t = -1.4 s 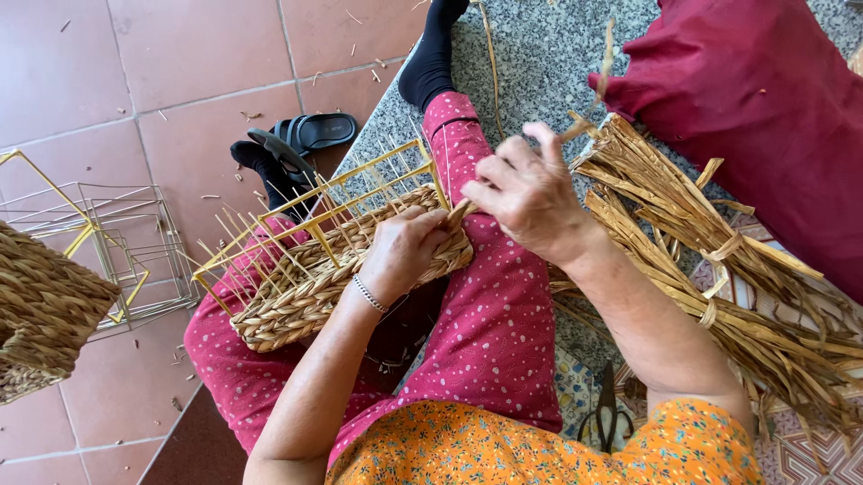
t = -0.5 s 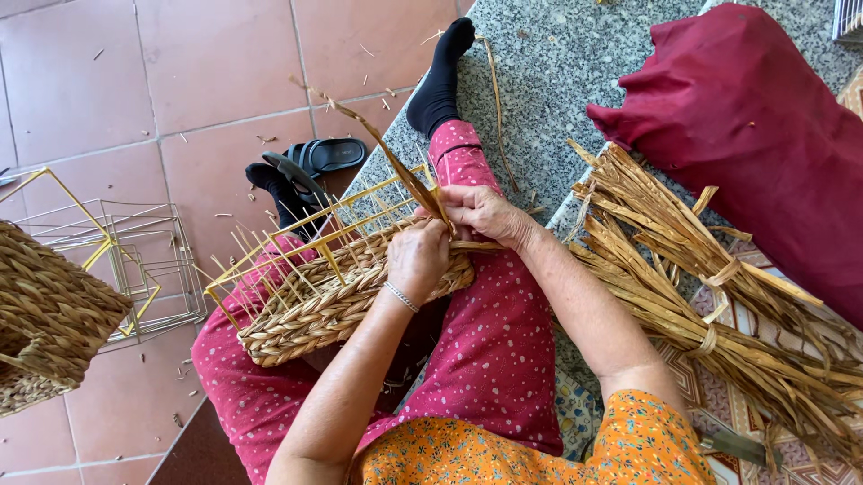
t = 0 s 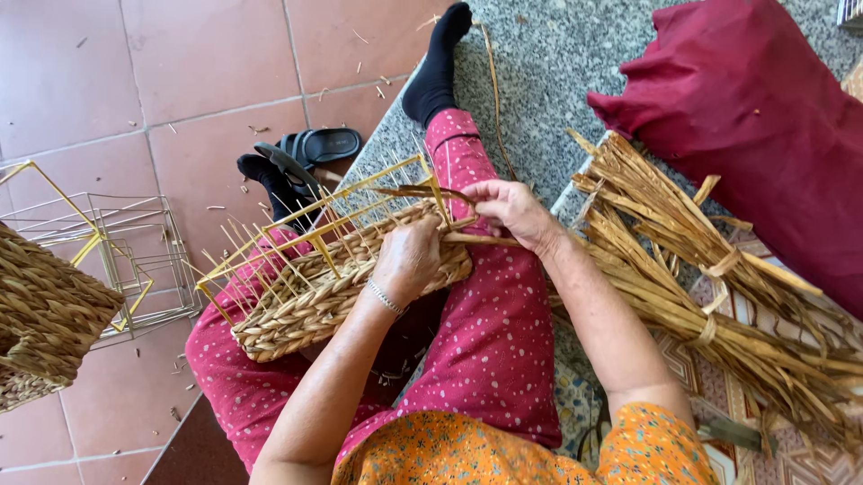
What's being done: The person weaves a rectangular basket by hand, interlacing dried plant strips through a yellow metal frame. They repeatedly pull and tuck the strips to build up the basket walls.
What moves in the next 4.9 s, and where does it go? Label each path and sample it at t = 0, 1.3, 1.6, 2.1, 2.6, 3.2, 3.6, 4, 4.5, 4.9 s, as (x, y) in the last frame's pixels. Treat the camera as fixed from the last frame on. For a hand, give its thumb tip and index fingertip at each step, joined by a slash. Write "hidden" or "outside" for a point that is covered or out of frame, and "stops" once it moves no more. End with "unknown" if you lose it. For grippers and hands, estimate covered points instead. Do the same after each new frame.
woven basket with yellow metal frame: (337, 267) (341, 298) (342, 280) (323, 305) (311, 315) (308, 319) (317, 304) (324, 290) (331, 282) (310, 298)
dried plant strip: (425, 193) (331, 419) (337, 388) (285, 340) (286, 326) (289, 330) (297, 343) (366, 327) (369, 317) (339, 337)
dried plant strip: hidden hidden hidden hidden hidden hidden hidden hidden (590, 213) (405, 237)
left hand: (437, 226)/(435, 230) (275, 324)/(277, 320) (267, 308)/(270, 305) (274, 302)/(282, 306) (272, 340)/(237, 312) (278, 346)/(260, 327) (273, 343)/(259, 343) (260, 331)/(250, 327) (262, 327)/(254, 318) (258, 353)/(242, 341)
right hand: (472, 202)/(460, 194) (410, 313)/(417, 305) (397, 317)/(428, 284) (285, 378)/(275, 349) (311, 317)/(315, 306) (305, 321)/(310, 309) (302, 324)/(319, 316) (492, 241)/(498, 242) (603, 203)/(601, 210) (425, 244)/(429, 240)

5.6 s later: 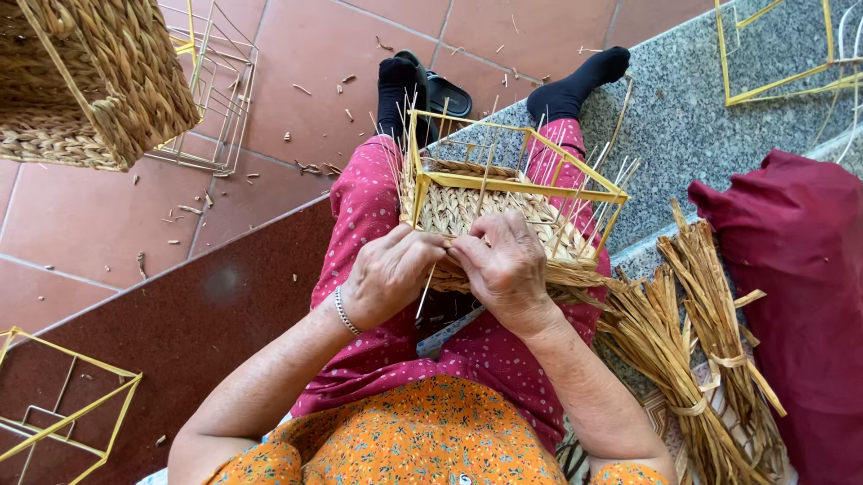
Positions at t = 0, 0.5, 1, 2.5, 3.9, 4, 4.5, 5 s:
dried plant strip: (448, 248) (465, 265) (497, 278) (501, 264) (513, 281) (512, 281) (513, 282) (525, 328)
left hand: (436, 259)/(436, 249) (442, 237)/(455, 214) (473, 272)/(464, 251) (492, 289)/(496, 260) (489, 261)/(507, 241) (488, 262)/(505, 244) (482, 274)/(511, 255) (489, 274)/(499, 252)
right hand: (455, 248)/(462, 241) (478, 274)/(483, 264) (510, 251)/(511, 247) (509, 274)/(514, 259) (531, 292)/(537, 279) (527, 289)/(532, 280) (521, 292)/(530, 279) (584, 309)/(542, 295)

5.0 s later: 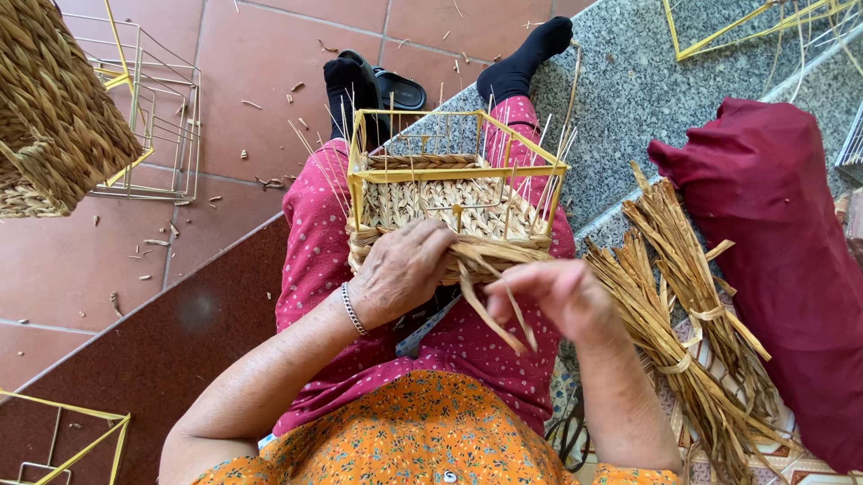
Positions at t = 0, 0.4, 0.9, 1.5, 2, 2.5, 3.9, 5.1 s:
woven basket with yellow metal frame: (450, 199) (449, 204) (450, 200) (450, 201) (441, 204) (452, 210) (479, 210) (453, 217)
dried plant strip: (485, 307) (481, 170) (481, 159) (439, 213) (443, 218) (530, 236) hidden hidden
left hand: (446, 260)/(451, 237) (446, 235)/(433, 208) (432, 263)/(438, 223) (444, 261)/(449, 240) (363, 246)/(346, 224) (374, 241)/(362, 226) (395, 238)/(379, 212) (476, 257)/(495, 225)
right hand: (535, 279)/(494, 272) (459, 261)/(459, 248) (470, 222)/(473, 220) (475, 227)/(469, 217) (473, 246)/(479, 222) (529, 243)/(531, 234) (689, 236)/(695, 233) (522, 281)/(531, 261)

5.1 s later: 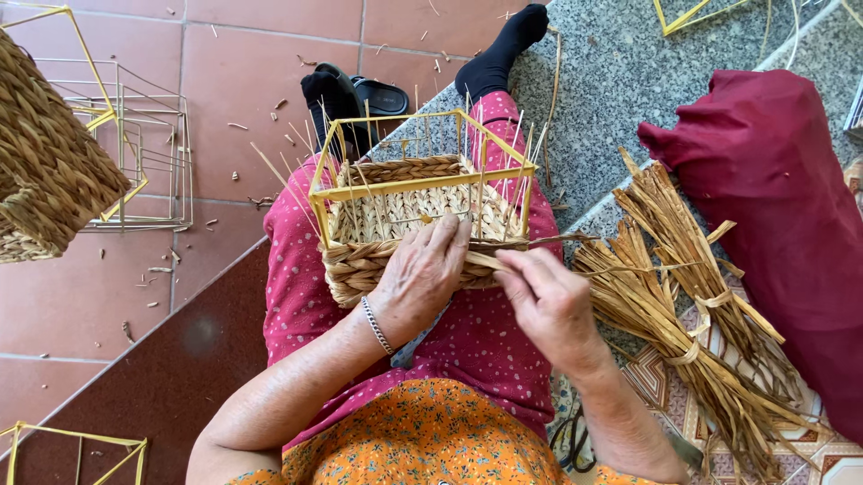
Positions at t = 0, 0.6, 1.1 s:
dried plant strip: (483, 260) (474, 234) (485, 252)
left hand: (449, 253)/(463, 219) (466, 263)/(462, 222) (465, 263)/(474, 224)
right hand: (494, 274)/(501, 253) (497, 226)/(499, 219) (517, 244)/(516, 253)

